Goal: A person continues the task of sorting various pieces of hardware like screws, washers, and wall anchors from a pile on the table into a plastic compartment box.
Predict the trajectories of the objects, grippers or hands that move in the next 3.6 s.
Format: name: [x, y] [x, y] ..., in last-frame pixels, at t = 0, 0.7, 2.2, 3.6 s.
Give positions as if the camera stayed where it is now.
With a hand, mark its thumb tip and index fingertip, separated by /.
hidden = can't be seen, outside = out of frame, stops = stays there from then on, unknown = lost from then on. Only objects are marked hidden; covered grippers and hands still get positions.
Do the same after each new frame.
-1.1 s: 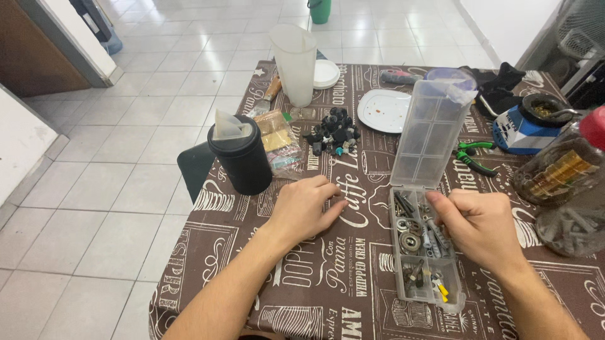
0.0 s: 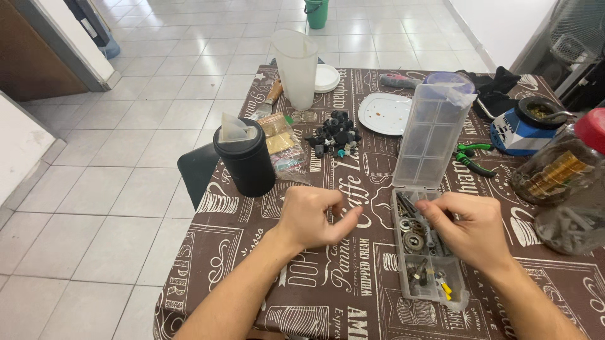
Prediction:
left hand: [359, 214]/[340, 225] [363, 228]/[336, 231] [358, 219]/[348, 219] [361, 218]/[342, 226]
right hand: [420, 210]/[426, 222] [429, 208]/[435, 214] [440, 189]/[438, 196] [444, 179]/[453, 204]

